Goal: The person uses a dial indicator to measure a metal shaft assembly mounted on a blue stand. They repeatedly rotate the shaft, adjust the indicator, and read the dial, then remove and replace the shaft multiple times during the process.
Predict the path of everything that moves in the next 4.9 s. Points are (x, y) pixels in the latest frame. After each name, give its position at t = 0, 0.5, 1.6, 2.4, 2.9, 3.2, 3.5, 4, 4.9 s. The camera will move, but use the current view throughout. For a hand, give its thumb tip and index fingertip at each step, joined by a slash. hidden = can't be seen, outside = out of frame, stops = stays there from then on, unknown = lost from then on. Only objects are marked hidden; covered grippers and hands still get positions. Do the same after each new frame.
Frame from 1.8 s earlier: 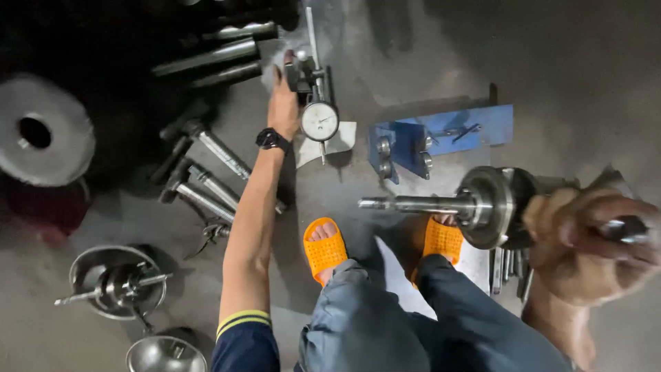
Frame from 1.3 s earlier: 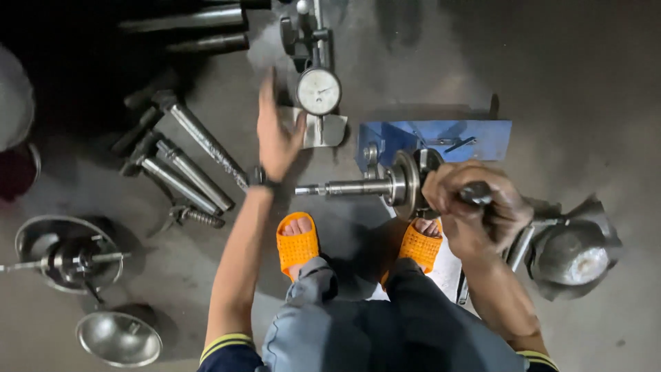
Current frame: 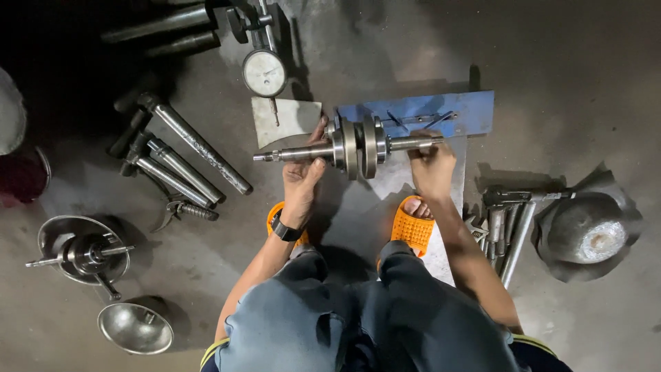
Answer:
right hand: (406, 140)/(414, 143) (399, 129)/(391, 121) (423, 124)/(439, 127) (418, 102)/(431, 92) (370, 141)/(366, 112) (370, 135)/(370, 112) (419, 103)/(439, 104) (400, 131)/(406, 112) (378, 137)/(372, 106)

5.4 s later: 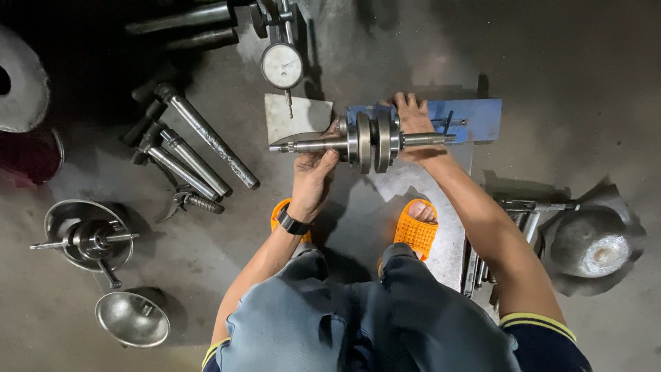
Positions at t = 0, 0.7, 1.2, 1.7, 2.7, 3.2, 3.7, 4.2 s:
left hand: (337, 143)/(338, 132) (342, 140)/(342, 130) (338, 148)/(339, 139) (342, 143)/(344, 133) (337, 164)/(330, 147) (332, 172)/(337, 167) stops
right hand: (388, 138)/(386, 113) (385, 136)/(383, 110) (387, 136)/(382, 110) (387, 137)/(384, 111) (423, 126)/(427, 102) (430, 135)/(429, 148) (440, 135)/(437, 140) (449, 125)/(462, 127)

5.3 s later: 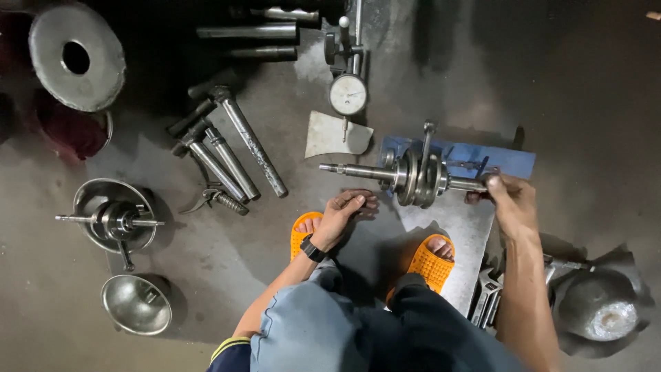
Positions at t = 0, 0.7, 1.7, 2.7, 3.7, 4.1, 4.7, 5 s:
left hand: (363, 199)/(372, 193) (382, 179)/(385, 161) (386, 178)/(387, 158) (392, 191)/(377, 151) (356, 222)/(350, 197) (336, 196)/(329, 179) (341, 82)/(327, 34) (341, 84)/(331, 33)
right hand: (490, 174)/(476, 188) (481, 177)/(475, 195) (474, 183)/(474, 188) (414, 161)/(419, 141) (474, 177)/(456, 160) (436, 186)/(454, 159) (478, 186)/(476, 160) (490, 182)/(482, 154)

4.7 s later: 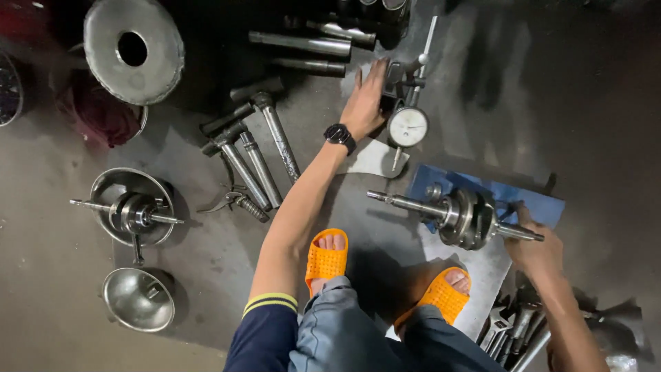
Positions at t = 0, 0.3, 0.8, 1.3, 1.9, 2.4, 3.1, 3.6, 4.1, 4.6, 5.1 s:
dial indicator on magnetic base: (407, 103) (403, 110) (390, 128) (390, 126) (388, 126) (387, 127) (388, 124) (391, 124) (391, 122) (392, 121) (398, 125)
left hand: (386, 107)/(385, 60) (385, 107)/(387, 58) (379, 121)/(375, 71) (377, 129)/(362, 124) (355, 143)/(364, 130) (374, 128)/(371, 130) (400, 104)/(405, 109) (397, 111)/(405, 107) (398, 112)/(406, 110) (400, 111)/(408, 104) (363, 115)/(384, 117)
right hand: (515, 231)/(514, 204) (525, 228)/(520, 198) (509, 227)/(523, 197) (502, 208)/(513, 210) (563, 219)/(549, 215) (541, 216)/(524, 213) (529, 226)/(521, 218) (528, 226)/(518, 219) (527, 223)/(518, 217) (533, 222)/(527, 224) (523, 232)/(512, 240)

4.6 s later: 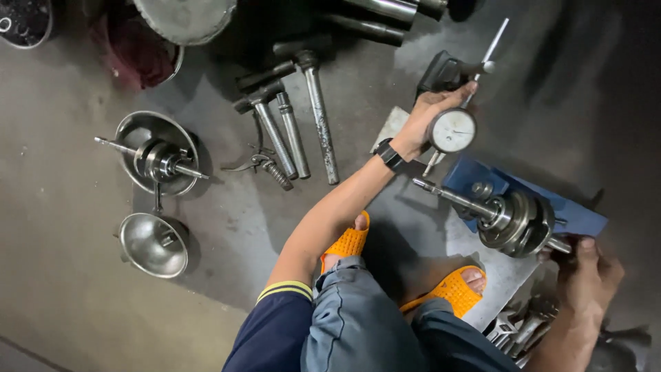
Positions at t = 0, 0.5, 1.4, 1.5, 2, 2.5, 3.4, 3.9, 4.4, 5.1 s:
left hand: (465, 95)/(474, 89) (415, 94)/(437, 100) (438, 126)/(426, 63) (411, 103)/(437, 54) (435, 98)/(443, 50) (430, 100)/(442, 51) (432, 101)/(442, 50) (431, 116)/(425, 59) (388, 242)/(394, 230) (386, 238)/(393, 228)
right hand: (584, 239)/(572, 239) (575, 249)/(556, 254) (593, 257)/(568, 242) (584, 241)/(581, 253) (594, 256)/(571, 227) (556, 255)/(565, 242) (601, 255)/(565, 252) (591, 259)/(573, 231) (595, 251)/(585, 251) (561, 260)/(569, 249)

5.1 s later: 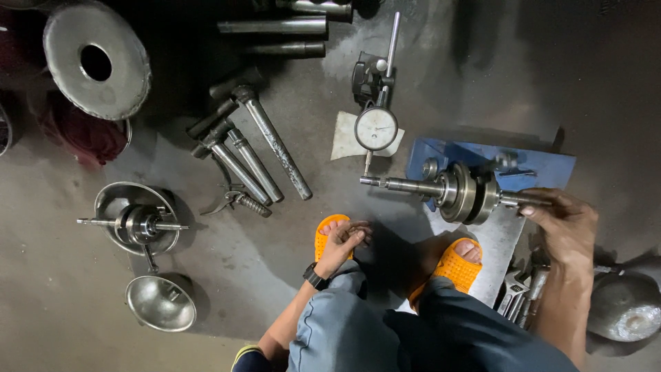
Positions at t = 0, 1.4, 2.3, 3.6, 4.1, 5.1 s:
steel crankshaft with connecting rod: (469, 194) (473, 232) (243, 264) stops
short steel-handled hammer: (236, 167) (236, 167) (236, 167) (229, 159) (214, 274) (243, 252)
short ribbed metal punch: (255, 206) (255, 206) (255, 206) (284, 309) (238, 262) (261, 249)
left hand: (362, 235)/(367, 224) (426, 287)/(422, 261) (233, 289)/(228, 285) (261, 332)/(256, 326) (210, 312)/(193, 313) (234, 299)/(212, 302)
right hand: (526, 211)/(531, 197) (548, 234)/(553, 218) (239, 264)/(234, 258) (218, 165)/(230, 166) (210, 288)/(204, 284) (223, 270)/(224, 249)

